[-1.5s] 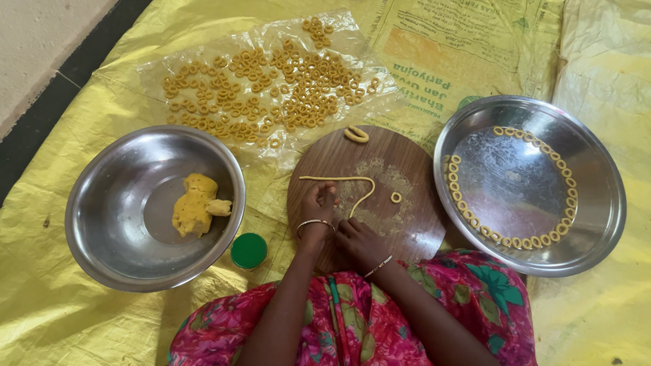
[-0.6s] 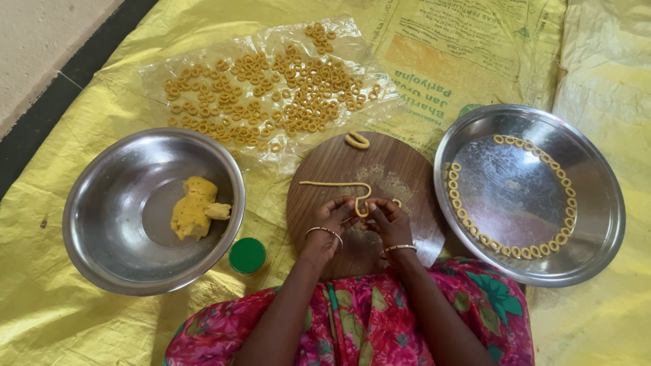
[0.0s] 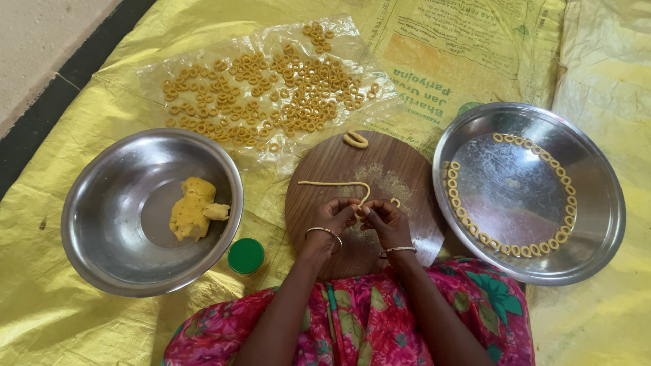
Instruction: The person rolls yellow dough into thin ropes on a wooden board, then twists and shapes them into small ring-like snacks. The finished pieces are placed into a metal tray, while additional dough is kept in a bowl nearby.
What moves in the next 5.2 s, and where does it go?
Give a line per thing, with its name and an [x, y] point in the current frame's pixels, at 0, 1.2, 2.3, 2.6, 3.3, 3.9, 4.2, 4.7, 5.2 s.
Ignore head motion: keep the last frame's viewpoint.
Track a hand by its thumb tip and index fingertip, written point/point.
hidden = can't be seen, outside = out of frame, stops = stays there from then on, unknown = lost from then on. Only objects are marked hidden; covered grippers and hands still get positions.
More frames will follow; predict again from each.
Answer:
small yellow dough ring: hidden hidden [357, 209] [359, 212] [358, 215] [359, 213] [352, 203] [356, 205] [368, 200]
left hand: [355, 206]/[356, 203] [352, 212]/[350, 203] [350, 204]/[353, 203] [355, 206]/[355, 206] [353, 207]/[353, 202] [352, 208]/[350, 200] [344, 203]/[342, 194] [344, 202]/[343, 195] [349, 206]/[337, 190]

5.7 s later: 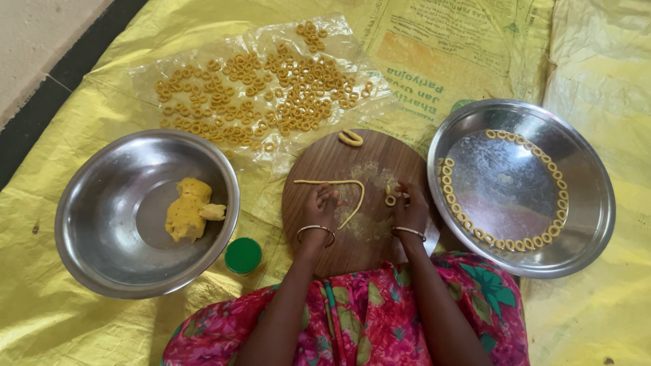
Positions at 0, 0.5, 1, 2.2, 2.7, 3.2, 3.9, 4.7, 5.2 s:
thin yellow dough rope: [349, 182] [348, 182] [349, 183] [341, 187] [343, 189] [344, 190] [339, 194] [336, 191] [333, 188]
left hand: [336, 192]/[329, 186] [331, 192]/[328, 187] [329, 197]/[326, 192] [348, 201]/[352, 200] [348, 204]/[351, 205] [354, 214]/[353, 210] [350, 217]/[349, 209] [348, 205]/[346, 200] [350, 206]/[349, 199]
right hand: [401, 198]/[400, 182] [348, 248]/[340, 225] [348, 225]/[347, 218] [363, 211]/[359, 206] [360, 212]/[359, 208] [360, 213]/[359, 210] [359, 219]/[354, 212] [362, 208]/[360, 200] [365, 208]/[363, 203]

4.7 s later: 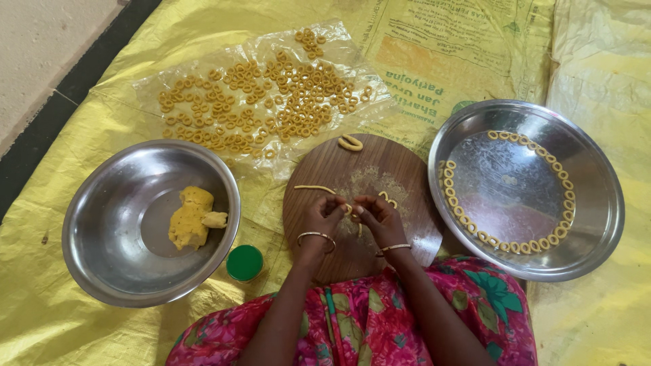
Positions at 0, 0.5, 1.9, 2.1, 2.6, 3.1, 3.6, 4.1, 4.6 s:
small yellow dough ring: [348, 209] [352, 211] [349, 208] [349, 206] [350, 203] [392, 182] stops
left hand: [346, 206]/[344, 201] [347, 207]/[346, 200] [342, 204]/[341, 196] [342, 204]/[340, 195] [349, 203]/[341, 189] [341, 199]/[338, 190] [329, 199]/[331, 196] [333, 203]/[336, 211] [347, 201]/[350, 197]
right hand: [359, 208]/[357, 200] [362, 208]/[360, 203] [365, 203]/[359, 198] [360, 207]/[354, 202] [357, 205]/[353, 202] [401, 184]/[399, 177] [363, 236]/[352, 228] [344, 229]/[344, 222] [365, 208]/[360, 202]

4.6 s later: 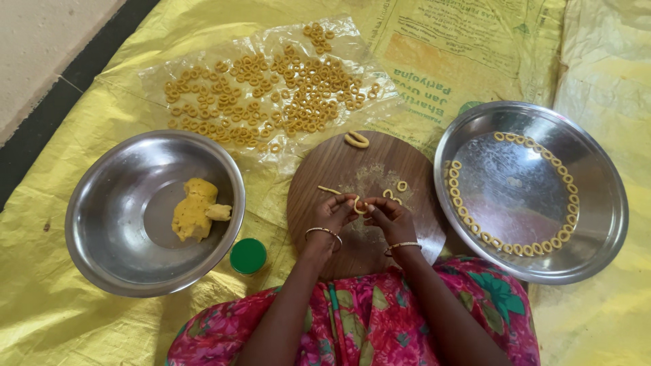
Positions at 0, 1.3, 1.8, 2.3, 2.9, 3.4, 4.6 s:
thin yellow dough rope: [348, 197] [350, 202] [349, 202] [361, 219] stops
left hand: [352, 200]/[355, 196] [358, 211]/[356, 205] [336, 193]/[334, 190] [353, 201]/[354, 198] [353, 203]/[351, 195] [351, 206]/[349, 196] [344, 199]/[344, 193]
right hand: [371, 207]/[366, 201] [361, 213]/[359, 205] [358, 218]/[350, 210] [369, 206]/[366, 201] [369, 204]/[367, 200] [367, 206]/[363, 203] [369, 203]/[361, 201]

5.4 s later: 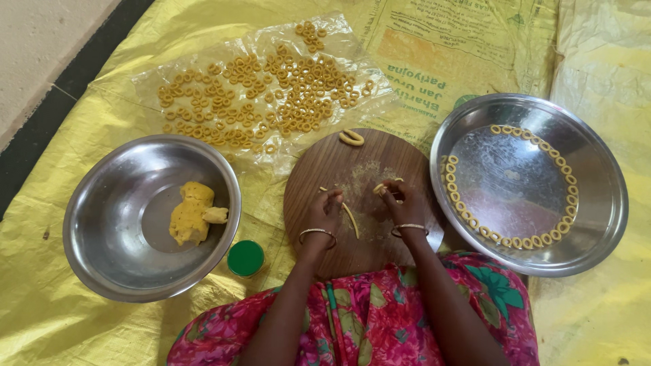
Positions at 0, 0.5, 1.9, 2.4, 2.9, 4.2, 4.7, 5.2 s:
thin yellow dough rope: [347, 209] [346, 210] [351, 208] [353, 208] [355, 208] stops
left hand: [341, 197]/[341, 191] [330, 196]/[333, 193] [346, 200]/[346, 196] [350, 205]/[350, 201] [353, 206]/[347, 201] [352, 206]/[353, 203] [353, 208]/[350, 196] [349, 207]/[347, 197]
right hand: [382, 191]/[383, 184] [353, 232]/[365, 223] [358, 209]/[356, 202] [356, 212]/[355, 202] [356, 210]/[352, 199] [362, 204]/[361, 199] stops

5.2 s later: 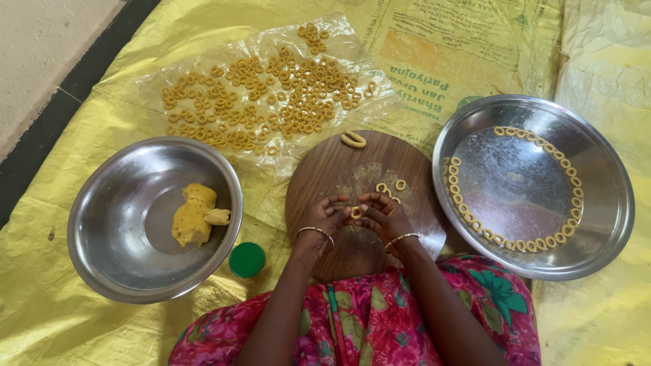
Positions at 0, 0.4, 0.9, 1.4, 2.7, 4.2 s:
thin yellow dough rope: [356, 212] [354, 209] [351, 212] [339, 206] [348, 206] [352, 207]
left hand: [350, 208]/[347, 198] [340, 205]/[336, 197] [327, 212]/[332, 209] [334, 204]/[334, 201] [345, 202]/[348, 200] [346, 202]/[350, 199]
right hand: [363, 206]/[362, 200] [370, 200]/[373, 195] [371, 212]/[374, 204] [348, 224]/[344, 215] [371, 201]/[363, 196] [360, 208]/[361, 202]

